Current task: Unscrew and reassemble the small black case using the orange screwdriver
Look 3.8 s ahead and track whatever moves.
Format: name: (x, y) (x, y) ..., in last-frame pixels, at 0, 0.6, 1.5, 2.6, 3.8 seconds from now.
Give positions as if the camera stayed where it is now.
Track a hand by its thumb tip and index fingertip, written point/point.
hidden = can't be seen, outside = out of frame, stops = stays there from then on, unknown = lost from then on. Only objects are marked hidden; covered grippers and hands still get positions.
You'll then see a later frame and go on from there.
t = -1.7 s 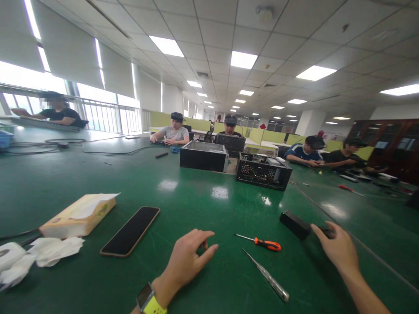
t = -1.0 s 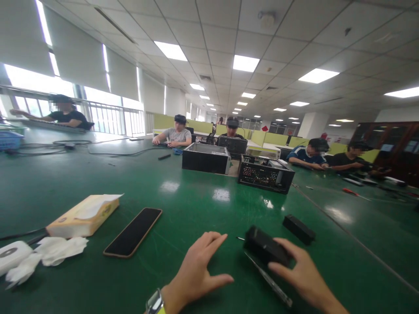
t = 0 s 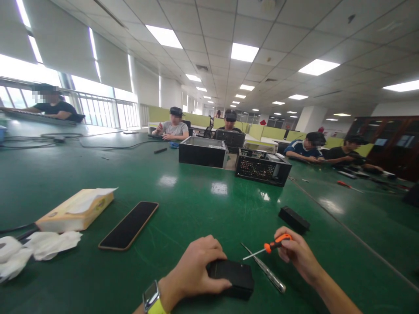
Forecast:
orange and black screwdriver: (272, 246) (277, 250) (268, 241) (258, 252) (256, 251)
left hand: (230, 289)/(228, 267) (232, 290)/(228, 264) (236, 299)/(228, 264) stops
right hand: (280, 238)/(276, 240) (288, 246)/(283, 244) (276, 240)/(274, 238) (264, 238)/(268, 245) (264, 238)/(268, 244)

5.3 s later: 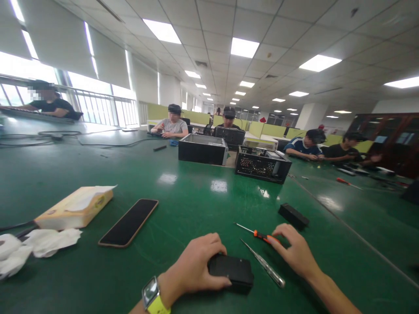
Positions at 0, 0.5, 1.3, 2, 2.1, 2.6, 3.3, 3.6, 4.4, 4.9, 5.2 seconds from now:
small black case: (230, 271) (233, 268) (233, 267) (233, 269) (234, 269) (243, 265) (324, 223) stops
small black case: (293, 216) (293, 216) (293, 216) (293, 216) (293, 216) (293, 216) (293, 216) (295, 216) (234, 259) (232, 257) (233, 254)
orange and black screwdriver: (261, 235) (262, 213) (262, 213) (262, 213) (262, 213) (262, 213) (262, 213) (262, 213) (262, 213) (262, 213) (256, 201)
clear tester screwdriver: (265, 265) (279, 274) (262, 276) (274, 254) (274, 254) (274, 254) (274, 254) (274, 254) (273, 245) (265, 219) (265, 219)
left hand: (230, 288)/(225, 262) (230, 286)/(226, 261) (229, 285)/(225, 260) (230, 291)/(225, 262) (231, 290)/(226, 262) (231, 284)/(230, 247) (223, 250)/(224, 237) (225, 254)/(226, 242) (225, 267)/(227, 249) (229, 266)/(226, 250) (229, 263)/(226, 249)
right hand: (267, 243)/(270, 243) (286, 276)/(289, 274) (269, 286)/(274, 284) (252, 279)/(250, 254) (242, 297)/(239, 258) (246, 280)/(245, 260) (318, 221)/(331, 221) (296, 217)/(304, 215) (274, 246)/(271, 246) (267, 215)/(263, 206) (264, 210)/(264, 206)

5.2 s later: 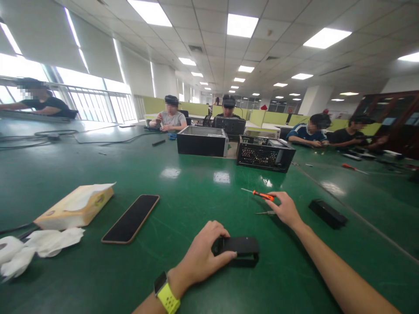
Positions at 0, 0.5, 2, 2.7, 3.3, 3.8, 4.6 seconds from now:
orange and black screwdriver: (261, 194) (274, 223) (277, 223) (278, 225) (265, 236) (266, 233) (270, 240)
right hand: (269, 201)/(268, 196) (288, 209)/(284, 210) (291, 211)/(288, 209) (283, 220)/(286, 222) (271, 216)/(281, 228) (269, 215)/(279, 227) (279, 233)/(290, 236)

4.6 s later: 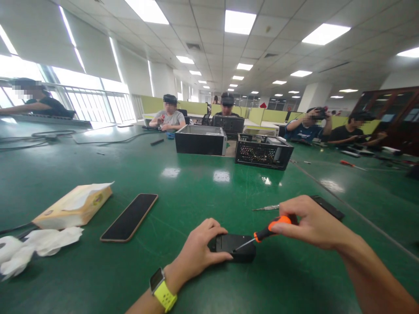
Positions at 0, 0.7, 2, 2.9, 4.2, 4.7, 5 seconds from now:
small black case: (328, 208) (328, 208) (328, 208) (328, 208) (317, 204) (304, 196) (231, 266)
small black case: (234, 248) (235, 249) (234, 247) (234, 247) (233, 248) (231, 233) (225, 224)
orange and black screwdriver: (263, 235) (268, 218) (264, 225) stops
clear tester screwdriver: (270, 208) (270, 208) (281, 228) (272, 248) (286, 217) stops
left hand: (233, 259)/(229, 236) (233, 259)/(228, 237) (231, 254)/(229, 239) (230, 254)/(229, 238) (227, 259)/(230, 238) (225, 241)/(224, 221) (226, 241)/(222, 221)
right hand: (273, 229)/(285, 232) (278, 220)/(277, 217) (272, 229)/(272, 234) (266, 251)/(267, 254) (306, 203)/(316, 197) (303, 202)/(309, 197) (238, 287)/(233, 250)

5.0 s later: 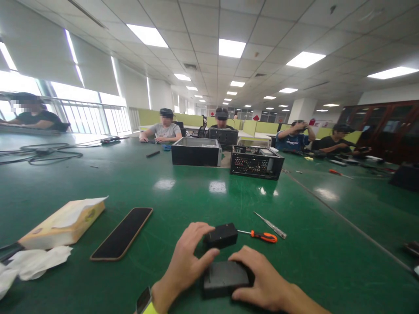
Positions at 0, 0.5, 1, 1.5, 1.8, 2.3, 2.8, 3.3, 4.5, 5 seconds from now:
small black case: (221, 235) (224, 233) (252, 211) (294, 213) (291, 210) stops
left hand: (222, 253)/(218, 233) (235, 297)/(235, 268) (235, 296)/(232, 269) (236, 295)/(231, 268) (229, 297)/(225, 268) (232, 287)/(229, 267) (231, 286)/(228, 267) (233, 291)/(228, 263) (229, 289)/(228, 267) (225, 283)/(230, 265)
right hand: (235, 303)/(230, 263) (233, 242)/(231, 221) (257, 220)/(263, 211) (295, 216)/(306, 216) (285, 214)/(287, 213) (268, 222)/(268, 220) (266, 224)/(267, 223) (273, 218)/(269, 219) (253, 227)/(250, 221) (262, 228)/(255, 219)

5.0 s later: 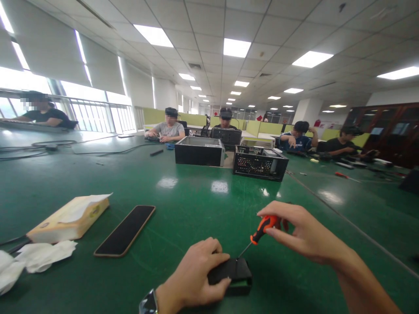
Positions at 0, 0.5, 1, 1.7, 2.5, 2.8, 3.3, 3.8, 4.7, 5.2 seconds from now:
orange and black screwdriver: (258, 235) (261, 239) (262, 243) (259, 240) (250, 251) (247, 249) (249, 257) (251, 259) (258, 216) (259, 237)
left hand: (226, 285)/(231, 266) (230, 293)/(232, 265) (229, 292)/(231, 265) (228, 292)/(231, 265) (230, 293)/(232, 264) (230, 293)/(232, 265) (231, 292)/(232, 265) (232, 293)/(232, 266) (229, 293)/(231, 264) (228, 293)/(231, 263)
right hand: (266, 230)/(258, 221) (265, 229)/(259, 218) (265, 234)/(259, 221) (268, 235)/(261, 225) (258, 238)/(257, 232) (256, 239)/(255, 233) (263, 255)/(253, 244) (263, 254)/(254, 241) (266, 219)/(268, 220) (263, 237)/(268, 237)

